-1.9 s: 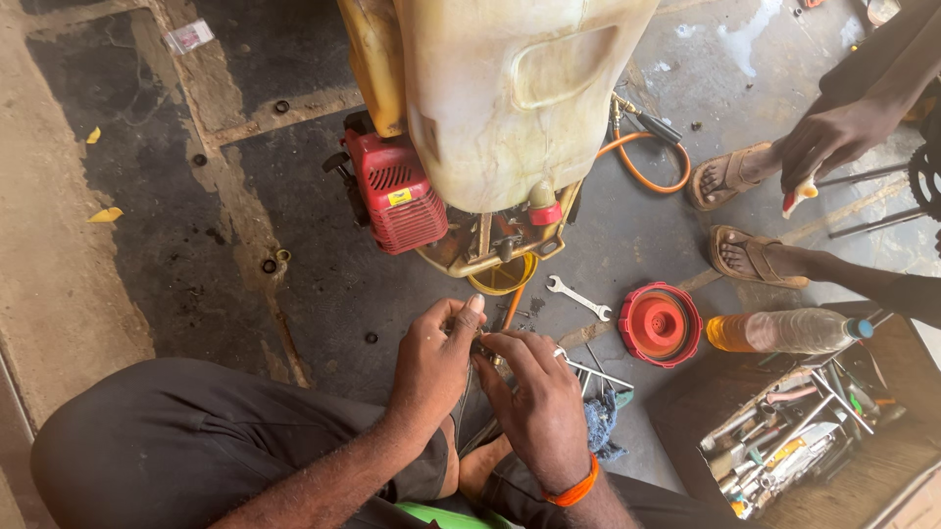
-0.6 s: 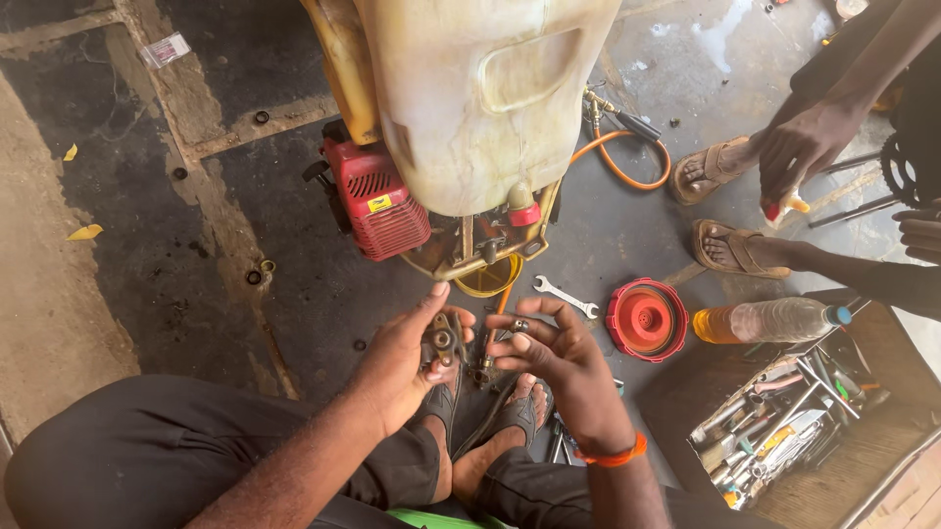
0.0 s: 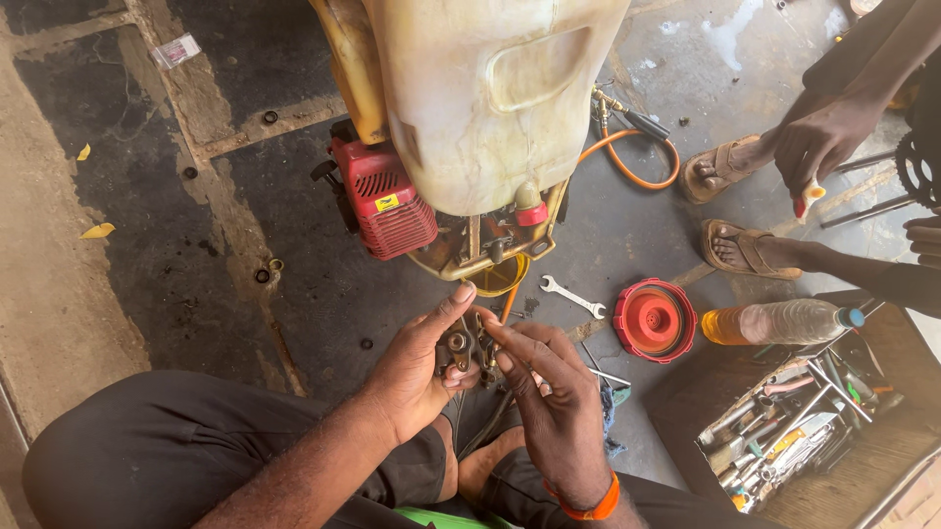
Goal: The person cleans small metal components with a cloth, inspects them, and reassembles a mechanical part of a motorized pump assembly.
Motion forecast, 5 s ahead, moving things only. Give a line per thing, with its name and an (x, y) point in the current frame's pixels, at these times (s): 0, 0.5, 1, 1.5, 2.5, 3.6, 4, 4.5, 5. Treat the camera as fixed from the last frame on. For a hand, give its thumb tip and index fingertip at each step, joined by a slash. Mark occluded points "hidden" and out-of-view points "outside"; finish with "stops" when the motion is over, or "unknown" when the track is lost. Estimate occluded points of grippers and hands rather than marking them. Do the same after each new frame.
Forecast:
dark metal pump head: (459, 347) (468, 355) (457, 348) (449, 347) (464, 372) stops
small oval brass flange: (487, 347) (494, 344) (481, 345) (474, 344) (489, 368) (485, 366) (482, 377) (477, 375) (484, 373)
left hand: (461, 287)/(486, 323) (477, 310)/(487, 327) (460, 304)/(487, 319) (454, 303)/(482, 309) (477, 328)/(509, 338) (478, 329)/(519, 333) (477, 329)/(524, 324) (470, 328)/(530, 326) (480, 330)/(533, 322)
right hand: (498, 361)/(492, 324) (504, 360)/(513, 332) (490, 372)/(490, 334) (510, 366)/(497, 328) (512, 366)/(475, 344) (508, 351)/(471, 359) (499, 362)/(459, 360) (501, 376)/(455, 359) (507, 375)/(463, 362)

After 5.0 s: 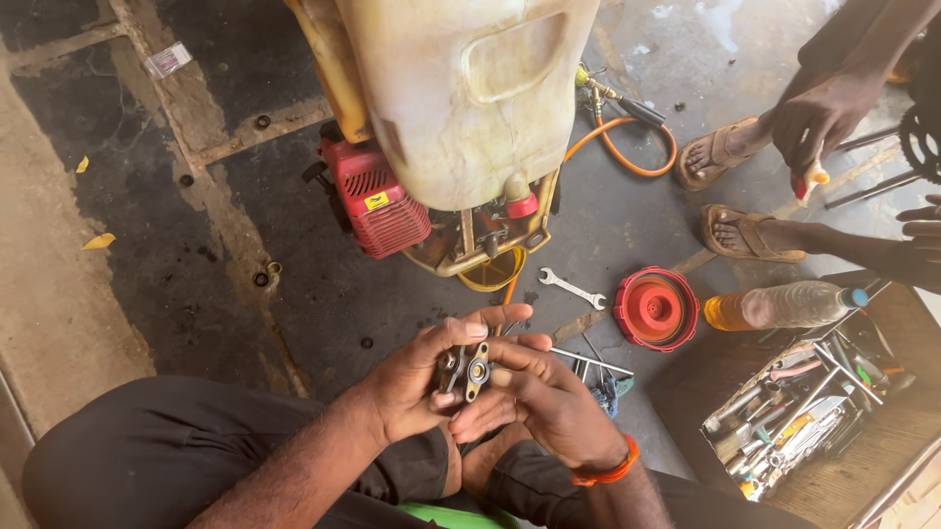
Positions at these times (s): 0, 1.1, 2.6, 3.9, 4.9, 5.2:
dark metal pump head: (453, 370) (456, 367) (428, 358) (424, 334) (478, 332) (486, 329)
small oval brass flange: (478, 372) (477, 373) hidden (435, 334) (487, 323) hidden
orange hose with metal end fitting: (578, 145) (578, 145) (578, 145) (578, 145) (585, 214) (586, 208)
left hand: (470, 329)/(527, 318) (470, 323)/(511, 328) (383, 290)/(438, 325) (411, 276)/(439, 324) (465, 270)/(495, 314) (491, 277)/(503, 316)
right hand: (501, 373)/(457, 361) (489, 343)/(453, 347) (420, 384)/(439, 320) (496, 350)/(478, 340) (540, 339)/(524, 336) (543, 325)/(527, 335)

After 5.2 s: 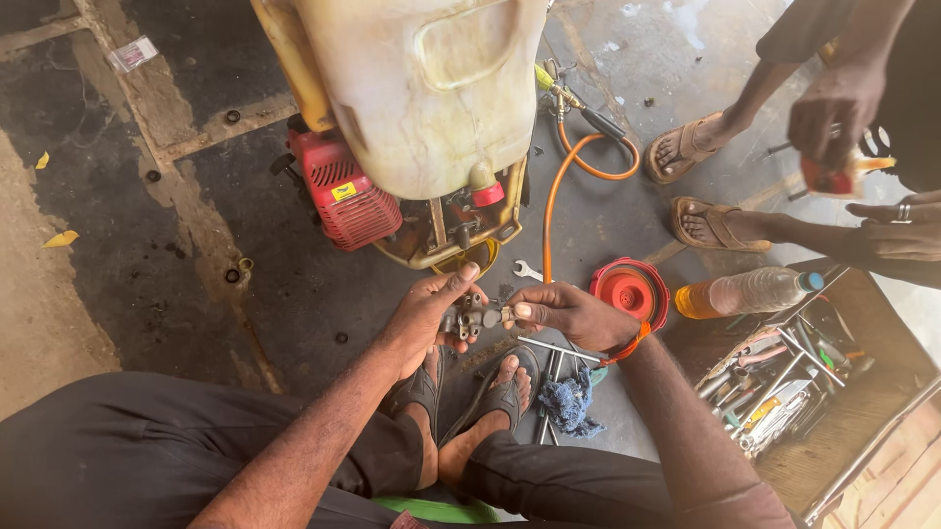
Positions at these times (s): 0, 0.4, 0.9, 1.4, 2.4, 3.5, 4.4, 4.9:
dark metal pump head: (462, 319) (475, 308) (472, 309) (442, 304) (438, 304) (453, 302) (460, 307) (464, 309)
orange hose with metal end fitting: (551, 194) (542, 194) (546, 190) (535, 191) (538, 186) (531, 194) stops
left hand: (465, 267)/(479, 306) (480, 264)/(485, 293) (478, 283)/(478, 288) (444, 276)/(447, 281) (440, 279)/(444, 285) (448, 278)/(450, 283) (461, 283)/(458, 289) (462, 283)/(460, 290)
right hand: (519, 314)/(504, 325) (520, 304)/(510, 321) (509, 294)/(499, 287) (473, 370)/(478, 353) (440, 371)/(446, 363) (478, 312)/(471, 306) (457, 315)/(477, 326) (457, 328)/(480, 332)

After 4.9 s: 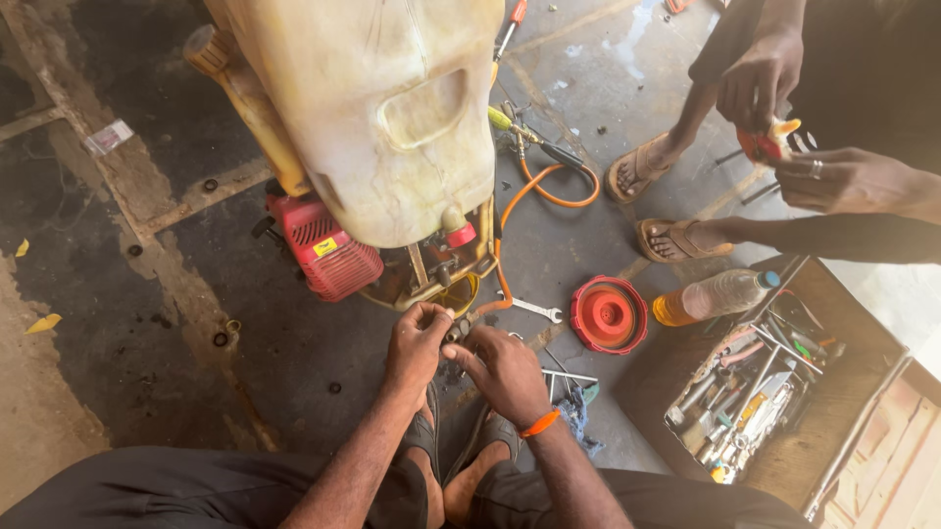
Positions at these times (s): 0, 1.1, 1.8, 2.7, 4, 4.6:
dark metal pump head: (454, 335) (450, 336) (452, 344) (462, 351) (455, 357) (457, 357)
left hand: (450, 310)/(448, 317) (447, 307)/(447, 319) (450, 303)/(451, 330) (472, 344)/(467, 322) (446, 304)/(449, 341) (451, 306)/(449, 336)
right hand: (449, 355)/(473, 355) (451, 344)/(458, 354) (509, 337)/(498, 329) (484, 349)/(480, 338) (461, 345)/(465, 343) (458, 349)/(463, 344)

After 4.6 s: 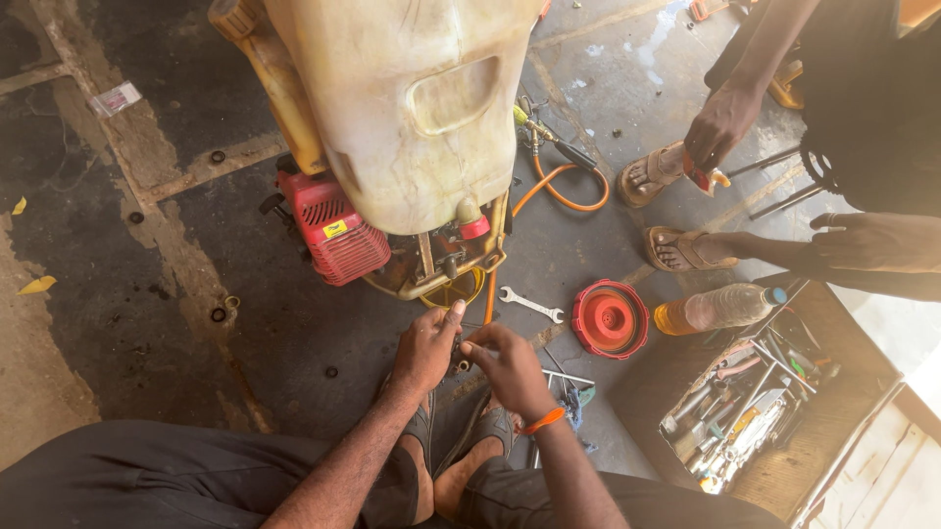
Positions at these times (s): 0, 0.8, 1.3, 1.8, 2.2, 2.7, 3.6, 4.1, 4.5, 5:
dark metal pump head: (462, 356) (457, 358) (449, 349) (444, 344) (445, 346) (438, 347) (446, 348) (445, 353) (445, 354) (446, 362)
orange hose with metal end fitting: (516, 207) (524, 210) (528, 217) (520, 211) (516, 210) (516, 213) (511, 227) (508, 229) (515, 221) (511, 229)
T-handle socket wrench: (551, 386) (551, 386) (551, 386) (551, 386) (551, 399) (540, 360) (442, 358) (490, 378) (508, 367) (523, 382)
left hand: (460, 304)/(454, 334) (456, 306)/(452, 336) (445, 295)/(453, 328) (434, 292)/(447, 328) (434, 295)/(446, 330) (431, 296)/(441, 327) (446, 317)/(453, 330) (451, 313)/(451, 337) (452, 313)/(449, 334) (458, 323)/(452, 343)
right hand: (464, 347)/(469, 343) (465, 343)/(471, 343) (543, 387)/(570, 384) (563, 383)/(570, 384) (559, 369)/(569, 365) (760, 325)/(713, 355) (679, 321)/(620, 290) (724, 304)/(651, 248) (636, 294)/(610, 248) (611, 376)/(636, 281)

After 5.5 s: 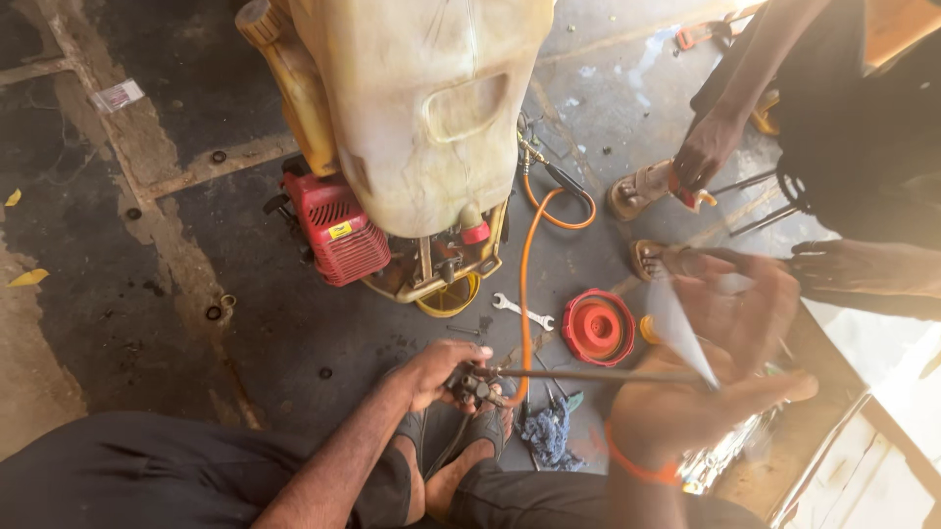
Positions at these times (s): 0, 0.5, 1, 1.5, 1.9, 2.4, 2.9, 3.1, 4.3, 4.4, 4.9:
dark metal pump head: (468, 385) (463, 380) (456, 425) (469, 388) (485, 386) (474, 369) (480, 365) (478, 369) (476, 381) (467, 385) (468, 359)
orange hose with metal end fitting: (528, 248) (520, 256) (509, 311) (491, 306) (491, 296) (492, 301) (496, 298) (495, 298) (496, 302) (488, 305) (488, 301)
T-handle socket wrench: (595, 376) (574, 412) (552, 469) (588, 434) (621, 374) (658, 392) (613, 399) (626, 405) (607, 410) (579, 422) (564, 441)
spray lance with black and green grip: (551, 170) (551, 170) (546, 223) (534, 216) (531, 213) (538, 213) stops
left hand: (485, 351)/(478, 367) (477, 345)/(475, 365) (483, 408)/(488, 422) (484, 354)/(486, 359) (495, 346)/(496, 359) (482, 337)/(488, 343) (483, 335)/(493, 341) (482, 338)/(491, 344) (480, 353)/(488, 360) (471, 353)/(480, 359) (466, 334)/(476, 334)
right hand: (665, 351)/(651, 267) (703, 395)/(595, 437) (818, 425)/(750, 310) (798, 413)/(726, 325) (825, 436)/(762, 345) (833, 440)/(777, 353) (781, 433)/(751, 356) (725, 440)/(707, 365) (679, 432)/(696, 381) (669, 446)/(677, 402) (588, 453)/(581, 411)

